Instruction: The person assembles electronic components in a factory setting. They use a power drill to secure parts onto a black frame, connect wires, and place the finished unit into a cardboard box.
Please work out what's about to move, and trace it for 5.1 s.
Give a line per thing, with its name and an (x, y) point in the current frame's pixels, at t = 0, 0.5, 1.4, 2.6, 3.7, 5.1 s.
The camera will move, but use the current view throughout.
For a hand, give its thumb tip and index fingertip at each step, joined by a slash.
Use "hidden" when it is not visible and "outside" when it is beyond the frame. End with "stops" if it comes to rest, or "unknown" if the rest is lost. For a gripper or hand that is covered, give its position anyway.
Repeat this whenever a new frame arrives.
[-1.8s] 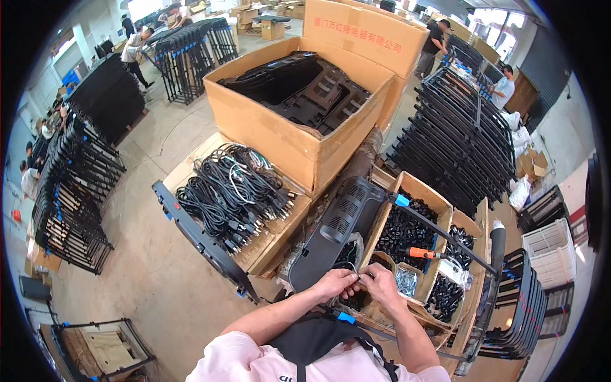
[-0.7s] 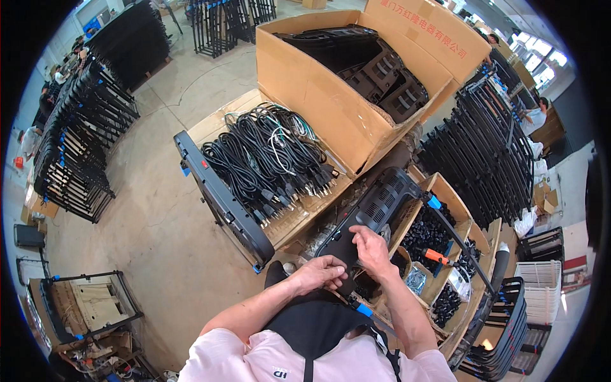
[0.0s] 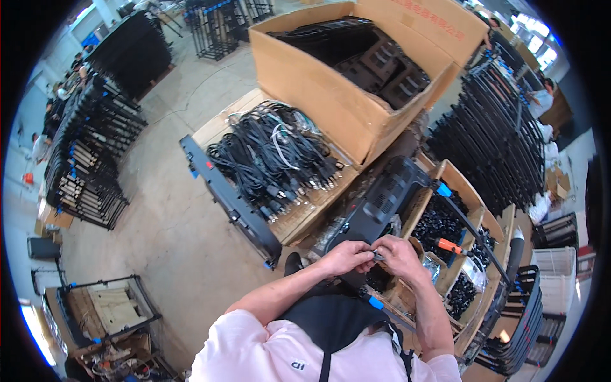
orange power screwdriver: (449, 246) (449, 246) (449, 246) (449, 246) (449, 246) (464, 245)
left hand: (372, 254)/(374, 255) (369, 229)/(378, 238) (374, 271)/(379, 277) (408, 252)/(409, 258) (410, 240)/(414, 243) (396, 221)/(402, 226)
right hand: (380, 251)/(377, 250) (380, 232)/(383, 222) (387, 178)/(392, 170) (398, 256)/(395, 250) (426, 251)/(428, 243) (454, 242)/(462, 230)

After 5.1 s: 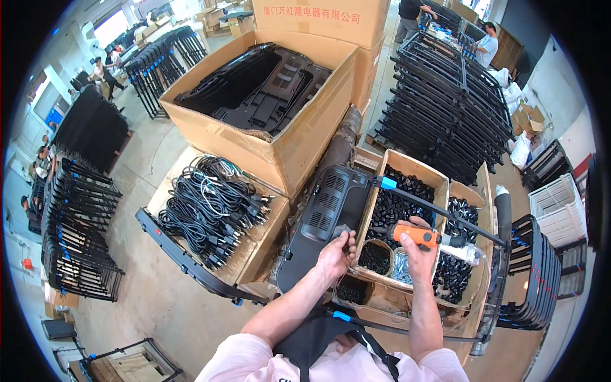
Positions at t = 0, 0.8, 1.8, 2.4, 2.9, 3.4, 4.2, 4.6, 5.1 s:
orange power screwdriver: (415, 236) (376, 233) (346, 171) (335, 160) (347, 191) (345, 193) (332, 172) (337, 197) (351, 253)
left hand: (344, 231)/(352, 235) (334, 220)/(345, 219) (332, 221)/(342, 222) (323, 209)/(334, 211) (318, 204)/(327, 205) (315, 206)/(325, 205) (332, 239)/(342, 244) (315, 247)/(324, 247) (308, 244)/(317, 245)
right hand: (403, 236)/(412, 219) (362, 233)/(378, 216) (334, 176)/(343, 162) (324, 173)/(330, 161) (333, 197)/(343, 178) (331, 199)/(342, 179) (320, 185)/(325, 173) (325, 203)/(334, 183) (335, 258)/(347, 234)

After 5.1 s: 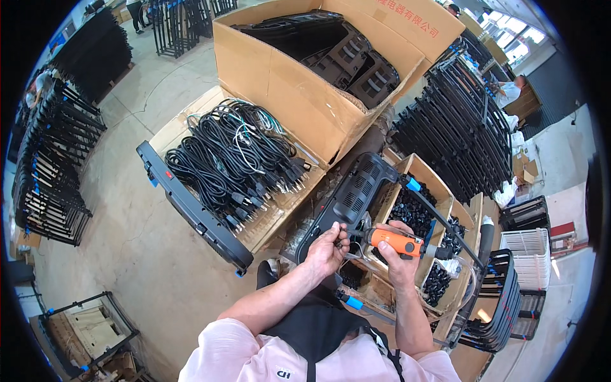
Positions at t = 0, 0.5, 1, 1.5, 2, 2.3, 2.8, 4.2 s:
orange power screwdriver: (396, 243) (393, 245) (374, 235) (360, 226) (371, 230) (380, 252) (376, 255) (390, 275)
left hand: (334, 223)/(344, 226) (334, 228)/(342, 227) (336, 248)/(345, 252) (337, 254)/(346, 258) (328, 249)/(336, 253) (317, 241)/(325, 245) (317, 240)/(326, 240) (329, 262)/(338, 261)
right hand: (381, 245)/(392, 224) (377, 249)/(389, 227) (354, 238)/(365, 217) (339, 231)/(346, 212) (348, 235)/(357, 212) (359, 259)/(369, 235) (355, 260)/(365, 236) (370, 276)/(386, 253)

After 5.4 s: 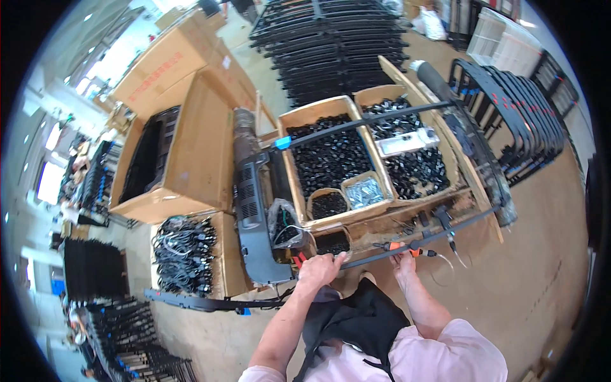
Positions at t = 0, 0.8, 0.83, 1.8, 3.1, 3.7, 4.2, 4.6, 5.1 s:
black frame with vented plastic console: (254, 220) (257, 224) (255, 225) (272, 202) (131, 316) (190, 337) (192, 326) (189, 309) (189, 311)
orange power screwdriver: (405, 249) (374, 235) stops
left hand: (343, 255)/(329, 264) (347, 253)/(336, 265) (347, 254)/(336, 266) (350, 275)/(344, 277) (178, 345)/(182, 339) (187, 326)/(184, 322) (187, 313)/(183, 308) (187, 303)/(181, 302) (282, 349)/(284, 351)
right hand: (402, 244)/(401, 244) (390, 268)/(386, 263) (383, 248)/(380, 244) (333, 112)/(350, 114) unknown

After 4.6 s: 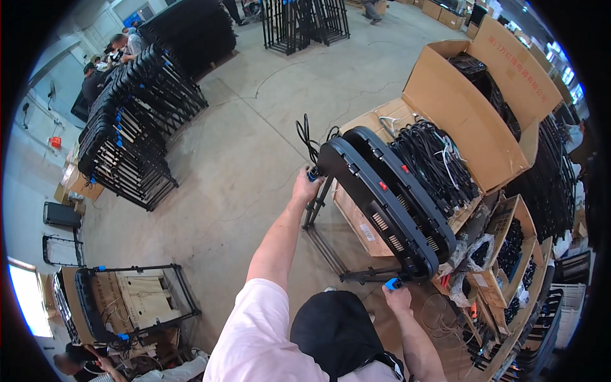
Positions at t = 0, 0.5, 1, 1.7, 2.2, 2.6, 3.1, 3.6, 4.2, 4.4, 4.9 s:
black frame with vented plastic console: (377, 212) (388, 223) stops
left hand: (321, 179)/(308, 168) (316, 301)/(309, 301) (335, 287)/(330, 283) (406, 303)/(403, 302) (439, 317)/(434, 315) (434, 334)/(430, 333) (434, 361)/(430, 360) (436, 374)/(433, 375) outside outside outside
right hand: (384, 289)/(391, 291) (388, 329)/(391, 330) (408, 323)/(407, 322) outside outside outside outside outside (533, 372)/(529, 372) unknown

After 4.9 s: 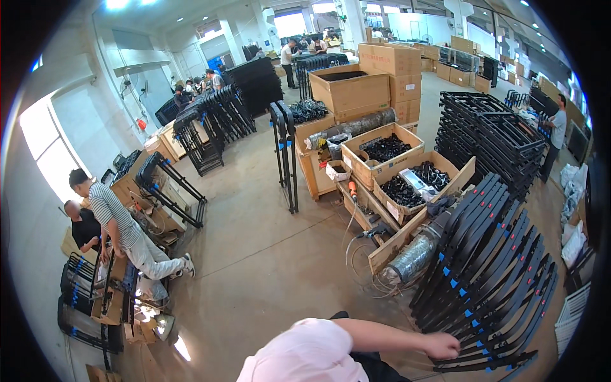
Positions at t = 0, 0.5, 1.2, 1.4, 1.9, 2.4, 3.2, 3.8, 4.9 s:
bare black tube frame with blue clips: (496, 364) (492, 379) (495, 299) (491, 273) (464, 189) (409, 186) (370, 140) (368, 160) (379, 175)
left hand: (452, 355)/(452, 353) outside outside outside (367, 248)/(371, 250) (330, 194)/(333, 201) (317, 143)/(315, 149) (323, 139)/(321, 141) (327, 141)/(329, 141)
right hand: outside outside/(434, 379) (449, 367)/(440, 366) (457, 362)/(448, 359) (468, 376)/(460, 368) (482, 353)/(475, 343) (426, 184)/(420, 189) (381, 222)/(378, 224) (375, 236)/(386, 246)

